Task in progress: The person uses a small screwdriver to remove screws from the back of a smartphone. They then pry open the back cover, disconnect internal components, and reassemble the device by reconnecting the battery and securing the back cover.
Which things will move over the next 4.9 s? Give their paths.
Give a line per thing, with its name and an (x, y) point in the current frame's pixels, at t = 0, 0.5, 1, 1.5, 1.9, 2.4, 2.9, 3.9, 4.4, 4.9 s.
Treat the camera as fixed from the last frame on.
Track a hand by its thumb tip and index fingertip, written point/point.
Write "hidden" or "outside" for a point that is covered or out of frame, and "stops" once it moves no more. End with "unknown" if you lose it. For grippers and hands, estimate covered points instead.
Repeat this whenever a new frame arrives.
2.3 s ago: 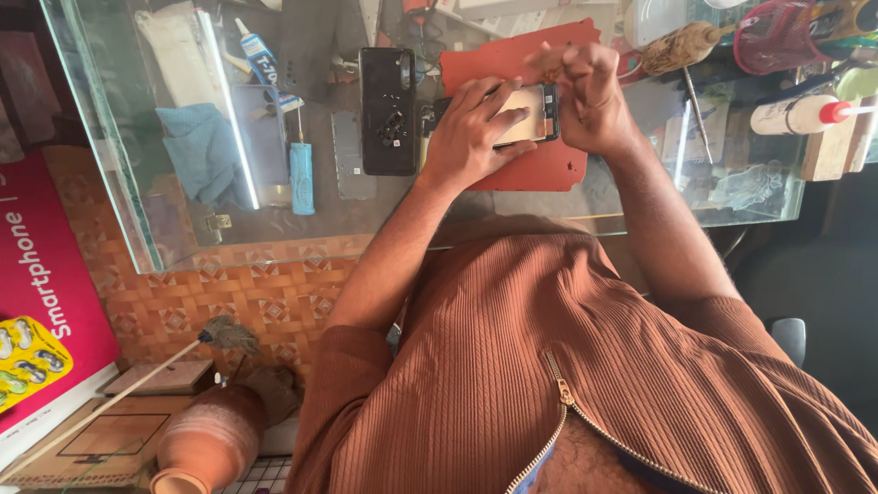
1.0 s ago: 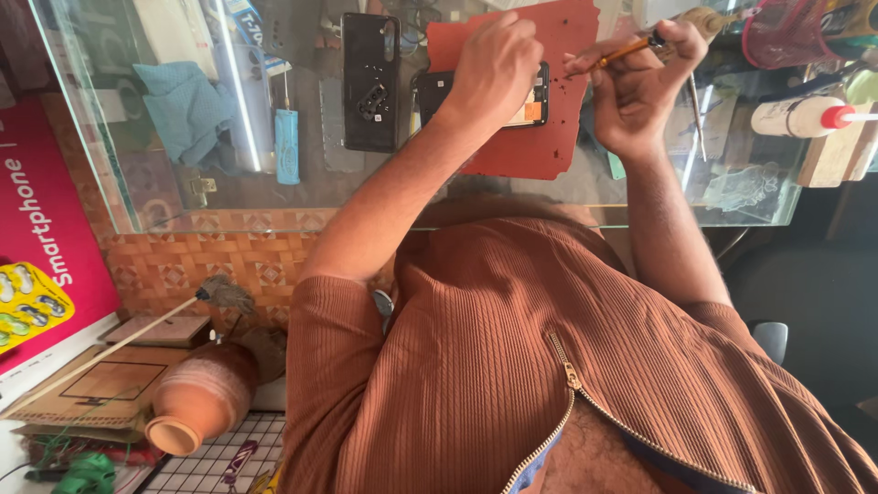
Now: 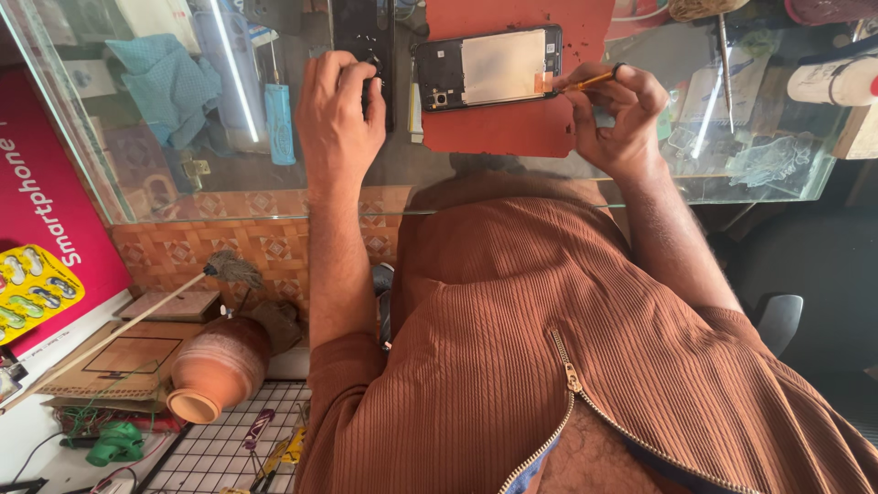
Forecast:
small orange screwdriver: (590, 81) (587, 81) (569, 81) (581, 70) (576, 76) (612, 56) (624, 38) (627, 43) (616, 42) (587, 49)
left hand: (376, 81)/(369, 71) (511, 112)/(496, 61) (523, 97)/(506, 55) (522, 96)/(507, 54) (522, 94)/(508, 53) (554, 95)/(549, 74) (548, 77)/(544, 71) (556, 75)/(554, 63) (494, 52)/(490, 35) (366, 69)/(359, 49)
right hand: (576, 90)/(618, 72) (564, 89)/(606, 66) (570, 85)/(583, 65) (565, 76)/(602, 53) (569, 80)/(595, 53) (596, 73)/(652, 35) (609, 53)/(695, 2) (602, 62)/(681, 19) (591, 61)/(661, 30) (568, 52)/(600, 37)

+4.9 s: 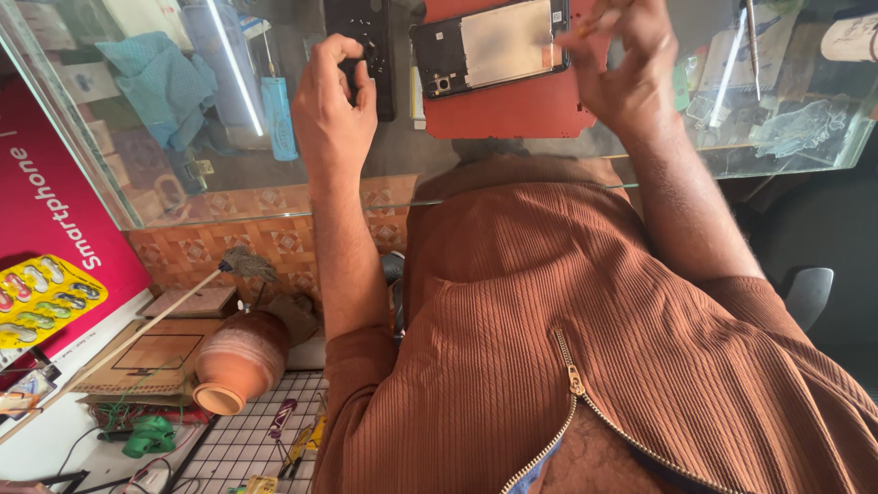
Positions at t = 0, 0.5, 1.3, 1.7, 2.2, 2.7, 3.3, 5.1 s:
small orange screwdriver: (590, 30) (586, 35) (588, 20) (619, 14) (627, 11) (607, 6) (581, 13) (587, 10)
left hand: (358, 65)/(348, 46) (449, 68)/(448, 46) (552, 75)/(554, 46) (558, 47)/(559, 30) (572, 27)/(574, 13) (543, 72)/(537, 23) (535, 83)/(520, 24) (535, 86)/(517, 7)
right hand: (570, 33)/(604, 18) (566, 45)/(611, 9) (573, 29)/outside (614, 22)/outside (630, 15)/outside (606, 15)/outside (568, 29)/(597, 14) (588, 18)/outside

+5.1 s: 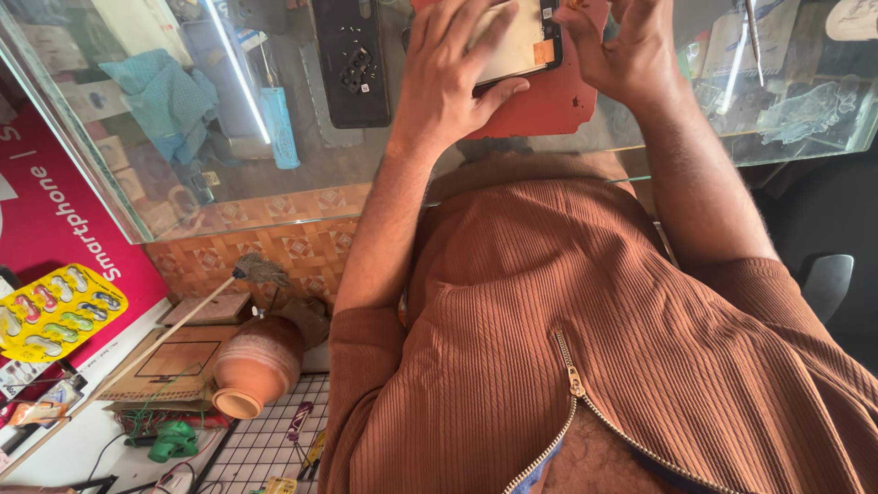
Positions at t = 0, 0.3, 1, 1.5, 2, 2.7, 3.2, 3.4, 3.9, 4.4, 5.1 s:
smartphone with back cover removed: (491, 38) (487, 41) (320, 82) (342, 75) (344, 73) (440, 85) (487, 91) (487, 90) (487, 90) (487, 90) (397, 81)
small orange screwdriver: (575, 4) (597, 7) (455, 79) (364, 127) (378, 109) outside (578, 11) (569, 13) (559, 12) (558, 21) (506, 13)
left hand: (527, 83)/(503, 5) (505, 89)/outside (338, 110)/(309, 94) (347, 107)/(327, 88) (340, 104)/(321, 78) (446, 110)/(424, 49) (487, 66)/(475, 62) (486, 62)/(473, 65) (488, 60)/(476, 63) (489, 58)/(476, 63) (402, 109)/(375, 45)
right hand: (577, 11)/outside outside (464, 96)/(444, 70) (372, 128)/(344, 105) (396, 126)/(368, 80) (665, 35)/(670, 0) (565, 30)/outside (553, 27)/(609, 3) (548, 27)/(603, 4) (547, 31)/(580, 3) (513, 37)/(502, 20)

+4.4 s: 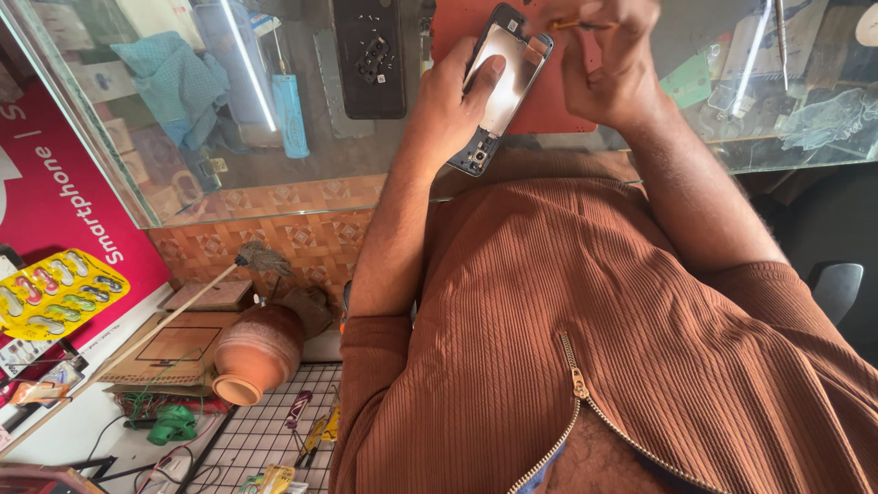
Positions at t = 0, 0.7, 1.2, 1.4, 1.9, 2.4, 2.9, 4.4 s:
smartphone with back cover removed: (498, 89) (408, 80) (358, 73) (357, 71) (323, 79) (492, 59) (505, 55) (514, 56)
small orange screwdriver: (576, 23) (521, 16) (402, 111) (396, 103) (516, 29) (602, 13) outside outside
left hand: (502, 58)/(488, 62) (414, 106)/(389, 41) (348, 129)/(349, 59) (349, 128)/(347, 59) (366, 117)/(318, 61) (423, 37)/(510, 2) (508, 16)/outside (542, 24)/(517, 6)
right hand: (562, 32)/(599, 5) (528, 37)/(518, 19) (404, 94)/(386, 85) (401, 92)/(377, 72) (557, 56)/(544, 25) (695, 40)/(707, 1) (553, 109)/(537, 84) (544, 103)/(539, 101)

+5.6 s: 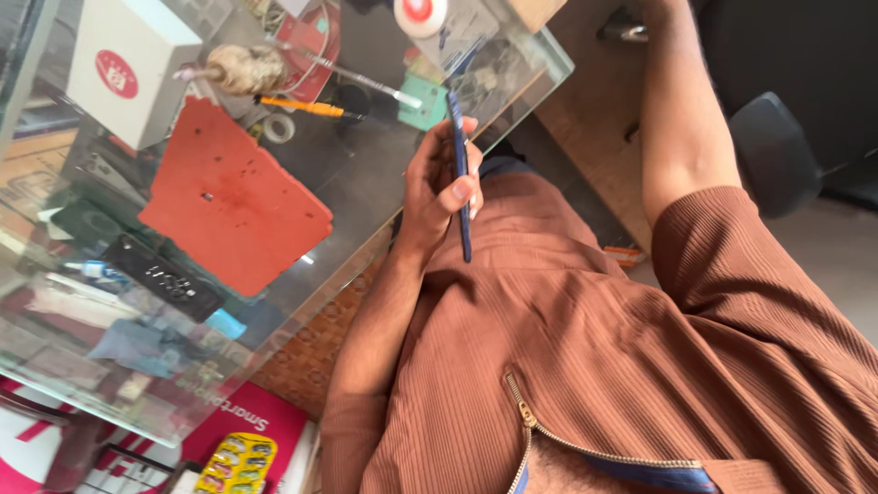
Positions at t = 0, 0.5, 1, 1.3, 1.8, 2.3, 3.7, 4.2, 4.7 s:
smartphone with back cover removed: (461, 172) (461, 145) (481, 128) (476, 125) (479, 121) (479, 126) (361, 176) (293, 197) (239, 213)
SIM ejector pin on white cord: hidden hidden (590, 95) (549, 132) (525, 175) (517, 159) hidden hidden hidden
left hand: (472, 181)/(472, 124) (467, 157)/(477, 101) (490, 128)/(488, 84) (482, 109)/(471, 87) (479, 88)/(463, 74) (483, 93)/(466, 77) (398, 169)/(333, 152) unknown

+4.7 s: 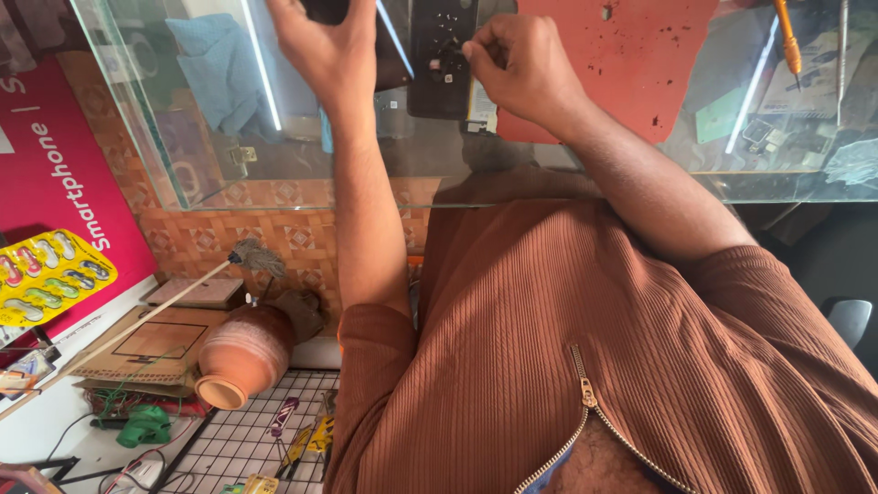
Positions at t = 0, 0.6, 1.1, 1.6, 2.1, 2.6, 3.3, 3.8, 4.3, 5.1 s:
smartphone with back cover removed: (373, 27) (481, 51) (564, 40) (568, 45) (568, 40) (585, 35) (605, 35) (602, 43) (610, 47) (607, 49)
left hand: outside (484, 5)/outside (588, 3)/outside (591, 12)/outside (597, 13)/outside (612, 14)/outside (643, 49)/outside (637, 81)/outside (645, 88)/outside (635, 89)/outside
right hand: (472, 49)/(481, 58) (534, 101)/(518, 94) (596, 99)/(585, 91) (598, 99)/(588, 86) (595, 91)/(594, 85) (612, 68)/(611, 53) (675, 20)/(667, 11) (675, 57)/(668, 36) (686, 58)/(682, 47) (677, 69)/(672, 43)

